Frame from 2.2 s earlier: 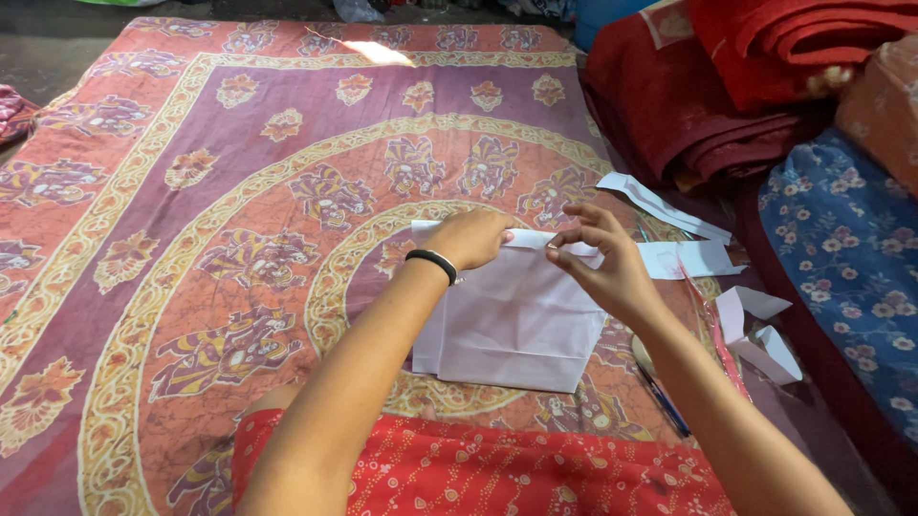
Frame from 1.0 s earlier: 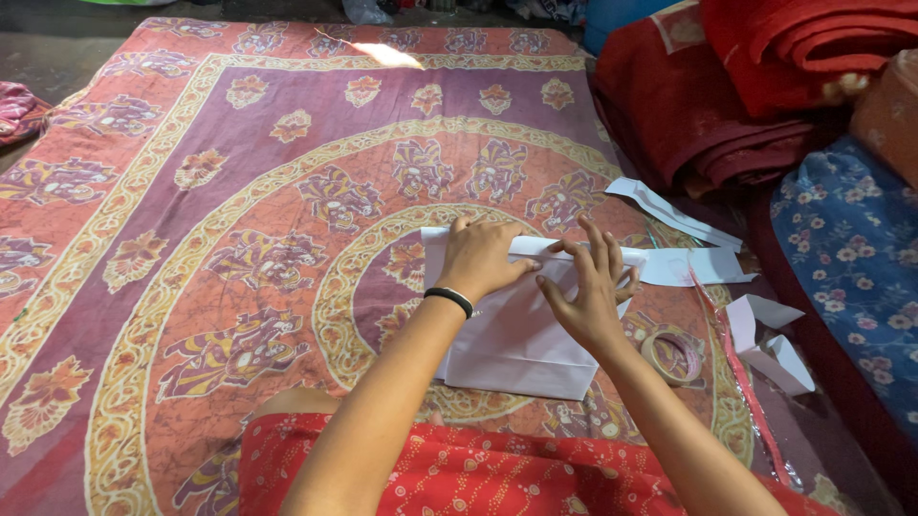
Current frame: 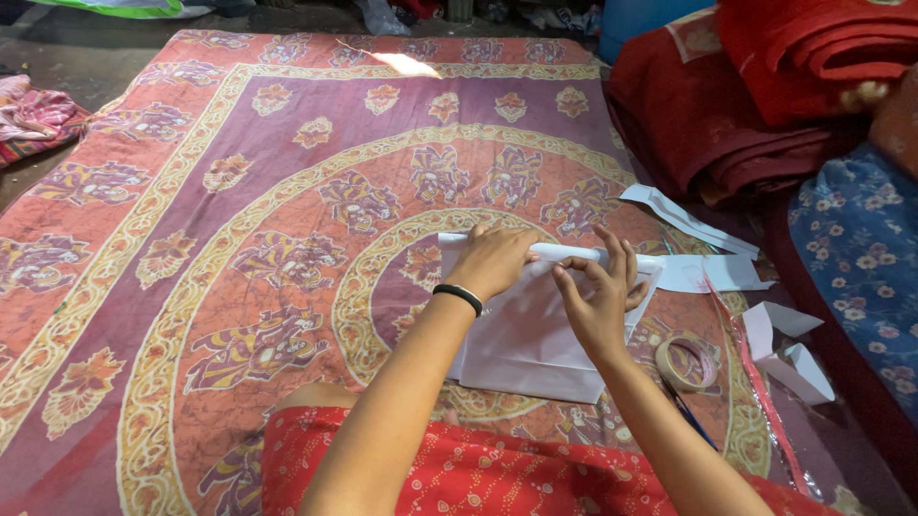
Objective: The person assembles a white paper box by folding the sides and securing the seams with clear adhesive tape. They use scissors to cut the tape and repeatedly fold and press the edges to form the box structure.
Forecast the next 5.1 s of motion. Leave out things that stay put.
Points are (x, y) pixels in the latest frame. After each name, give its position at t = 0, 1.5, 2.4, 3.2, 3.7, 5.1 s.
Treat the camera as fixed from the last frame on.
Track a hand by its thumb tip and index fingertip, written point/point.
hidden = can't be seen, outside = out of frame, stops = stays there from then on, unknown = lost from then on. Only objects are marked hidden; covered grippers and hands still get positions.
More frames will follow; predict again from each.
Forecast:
left hand: (534, 257)/(535, 246) (535, 260)/(542, 247) (555, 260)/(536, 247) (554, 279)/(540, 254) (549, 290)/(537, 249) (527, 285)/(531, 249)
right hand: (555, 273)/(559, 271) (554, 268)/(560, 272) (546, 280)/(611, 226) (554, 266)/(590, 261) (552, 286)/(589, 257) (605, 369)/(608, 352)

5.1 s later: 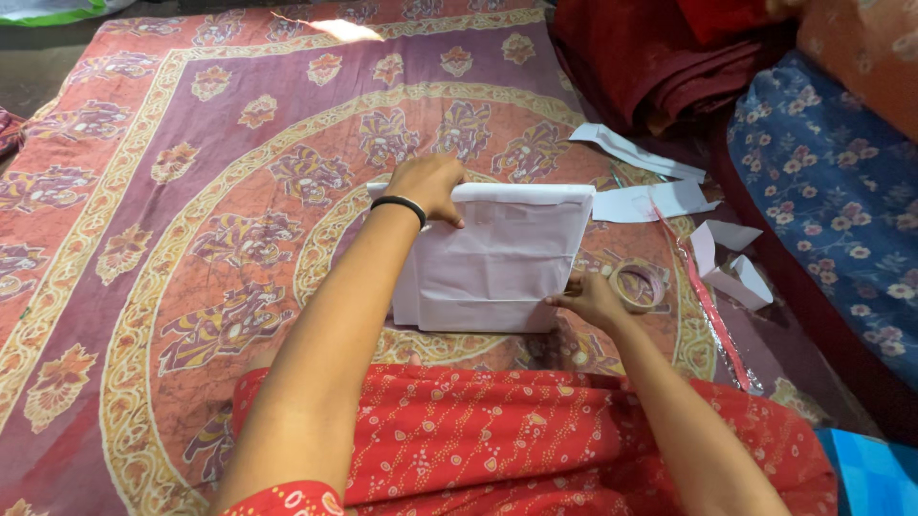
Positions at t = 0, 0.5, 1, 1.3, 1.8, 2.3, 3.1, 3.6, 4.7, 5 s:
white paper box: (482, 261) (465, 190) (444, 245) stops
roll of clear tape: (638, 287) (638, 287) (638, 287) (638, 287) (638, 287) (638, 287) (584, 269) (534, 285) (492, 276) (517, 325)
small blue-handled scissors: (638, 341) (638, 341) (638, 341) (638, 341) (638, 341) (629, 326) (605, 309) (611, 284) (599, 301) (616, 272)
left hand: (456, 228)/(458, 195) (464, 212)/(460, 217) (416, 289)/(440, 261) (450, 286)/(454, 258) (496, 288)/(500, 266) (576, 300)/(593, 281) (590, 289)/(596, 263) (537, 267)/(531, 269) (498, 194)/(497, 198) (534, 212)/(534, 223)
right hand: (548, 302)/(553, 288) (536, 260)/(523, 270) (527, 291)/(531, 284) (604, 286)/(628, 262) (619, 325)/(640, 323) (625, 316)/(631, 308) (610, 293)/(600, 293) (608, 266)/(594, 269) (594, 276)/(571, 265) (584, 264)/(576, 279)

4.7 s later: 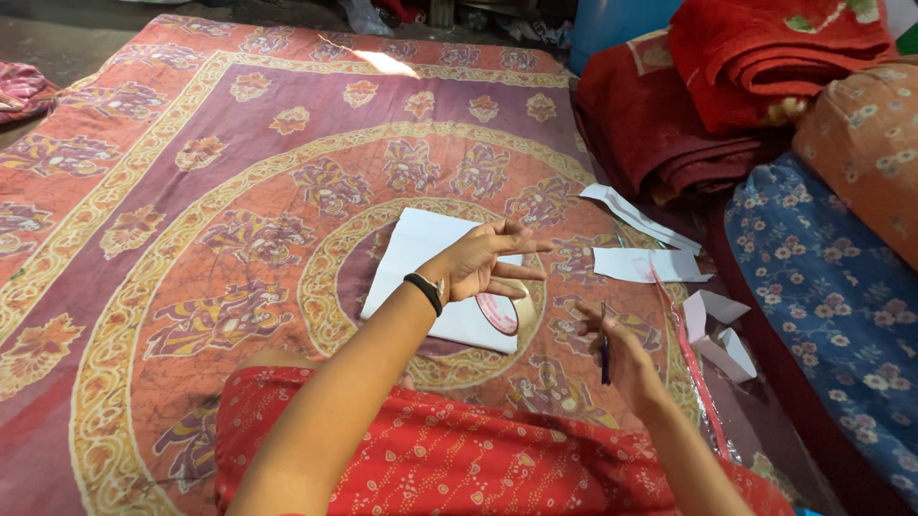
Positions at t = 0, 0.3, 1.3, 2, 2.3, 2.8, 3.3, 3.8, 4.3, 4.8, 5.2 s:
roll of clear tape: (505, 308) (524, 360) (533, 365) (496, 378) (496, 378) (538, 339) (616, 346) stops
small blue-handled scissors: (604, 348) (627, 323) (616, 328) (616, 337) (581, 365) stops
left hand: (525, 232)/(522, 235) (558, 254)/(555, 264) (585, 273)/(580, 281) (530, 256)/(526, 262) (512, 246)/(502, 255) (490, 239)/(491, 254) (515, 269)/(511, 279) (515, 268)/(532, 279) (509, 256)/(531, 275) (519, 259)/(552, 286) (516, 263)/(549, 292)
right hand: (602, 324)/(580, 310) (597, 311)/(585, 324) (582, 314)/(597, 335) (592, 337)/(606, 347) (546, 361)/(532, 317) (553, 335)/(552, 317) (593, 291)/(591, 278) (522, 294)/(522, 261) (529, 292)/(527, 275) (535, 281)/(547, 260) (535, 275)/(532, 273)

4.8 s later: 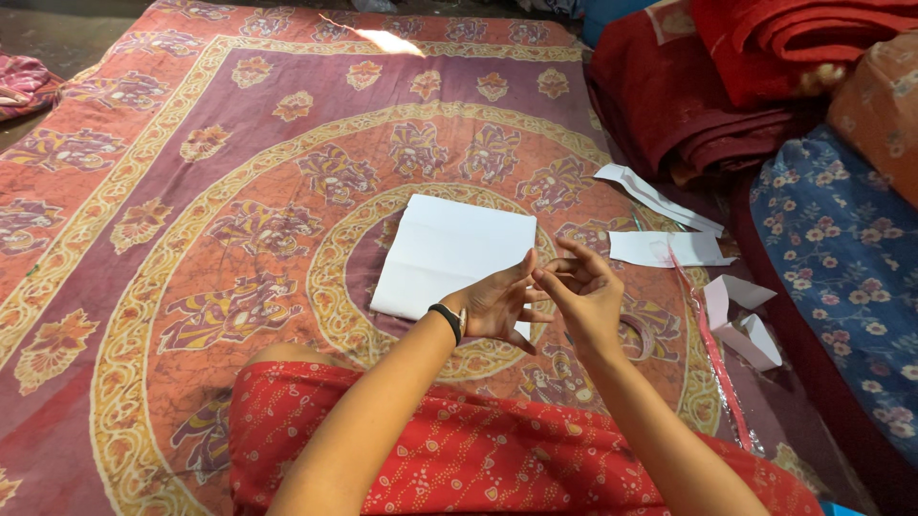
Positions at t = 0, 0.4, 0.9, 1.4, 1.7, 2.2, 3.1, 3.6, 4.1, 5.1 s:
white paper box: (456, 262) (456, 262) (456, 262) (458, 265) (460, 267) (479, 244) (579, 265) (563, 263) (522, 266) (481, 298)
left hand: (525, 252)/(560, 278) (522, 257)/(558, 284) (409, 286)/(370, 265) (410, 297)/(396, 300) (412, 302)/(403, 305) (448, 264)/(440, 267) (561, 276)/(602, 241) (574, 276)/(579, 249) (537, 275)/(525, 253) (554, 271)/(544, 249)
right hand: (542, 275)/(554, 252) (542, 268)/(539, 265) (557, 258)/(557, 255) (570, 282)/(566, 280) (553, 286)/(544, 291) (563, 284)/(531, 298) (677, 298)/(647, 268) (676, 294)/(645, 266) (662, 265)/(627, 239) (638, 274)/(639, 269)

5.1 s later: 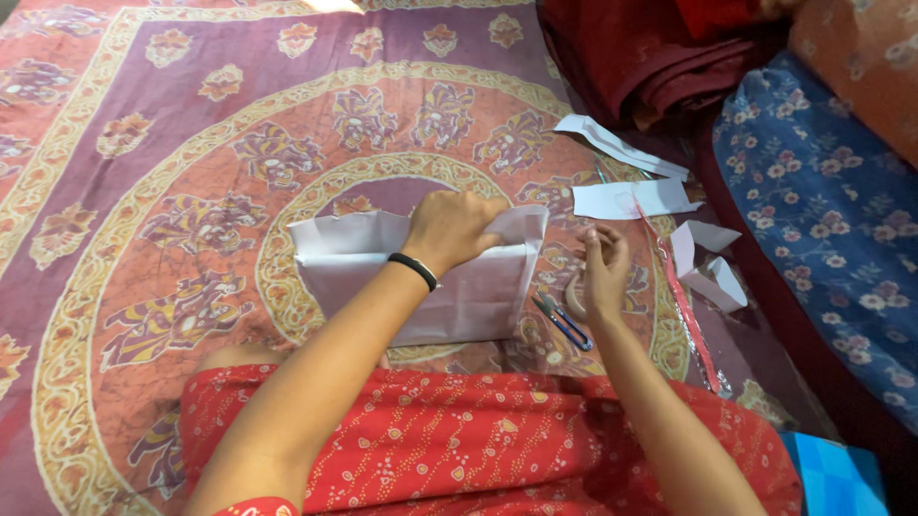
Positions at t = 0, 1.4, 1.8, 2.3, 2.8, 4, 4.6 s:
white paper box: (423, 280) (421, 274) (424, 274) (425, 272) (424, 274) (412, 299) (419, 311)
small blue-handled scissors: (564, 322) (564, 322) (564, 322) (564, 322) (564, 322) (542, 333) (589, 279)
left hand: (503, 241)/(491, 218) (499, 238)/(492, 220) (500, 237)/(492, 217) (502, 239)/(494, 219) (501, 240)/(494, 218) (530, 273)/(525, 237) (551, 262)/(543, 245)
right hand: (594, 233)/(596, 227) (562, 289)/(582, 269) (568, 291)/(579, 289) (564, 295)/(576, 286) (552, 299)/(576, 272) (543, 342)/(548, 327) (582, 284)/(585, 284)

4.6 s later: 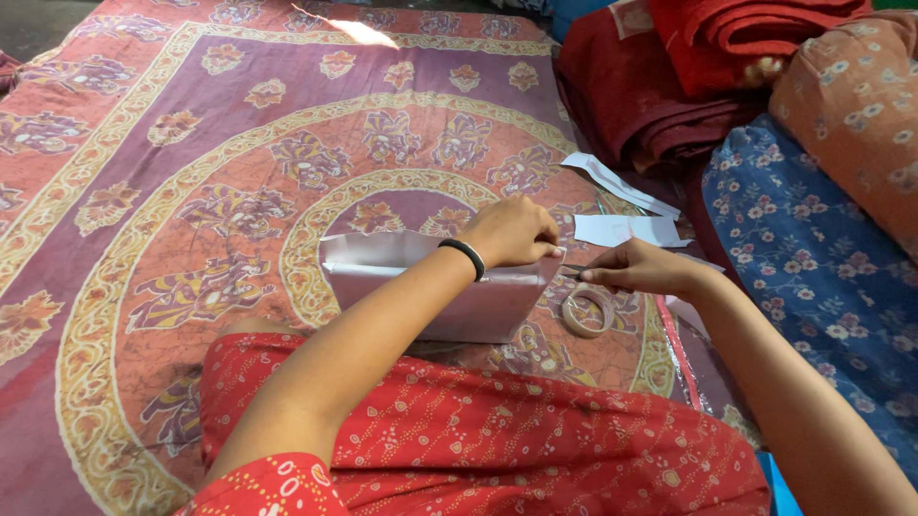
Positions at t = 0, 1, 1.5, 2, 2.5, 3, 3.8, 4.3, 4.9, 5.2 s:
small blue-handled scissors: (591, 274) (574, 267) (569, 266) (561, 269) (575, 263) (561, 255) (546, 256) (542, 245) (529, 243) (524, 244)
left hand: (560, 255)/(552, 242) (552, 252)/(546, 246) (553, 257)/(549, 250) (554, 254)/(551, 249) (502, 242)/(498, 237) (499, 242)/(500, 242) (507, 246)/(503, 247) (511, 235)/(506, 236) stops
right hand: (584, 280)/(586, 285) (560, 269)/(571, 287) (560, 268)/(575, 288) (550, 272)/(568, 289) (582, 289)/(554, 254) (575, 264)/(571, 271) (552, 264)/(558, 277) (551, 254)/(571, 272) (536, 252)/(541, 268) (531, 256)/(530, 255)

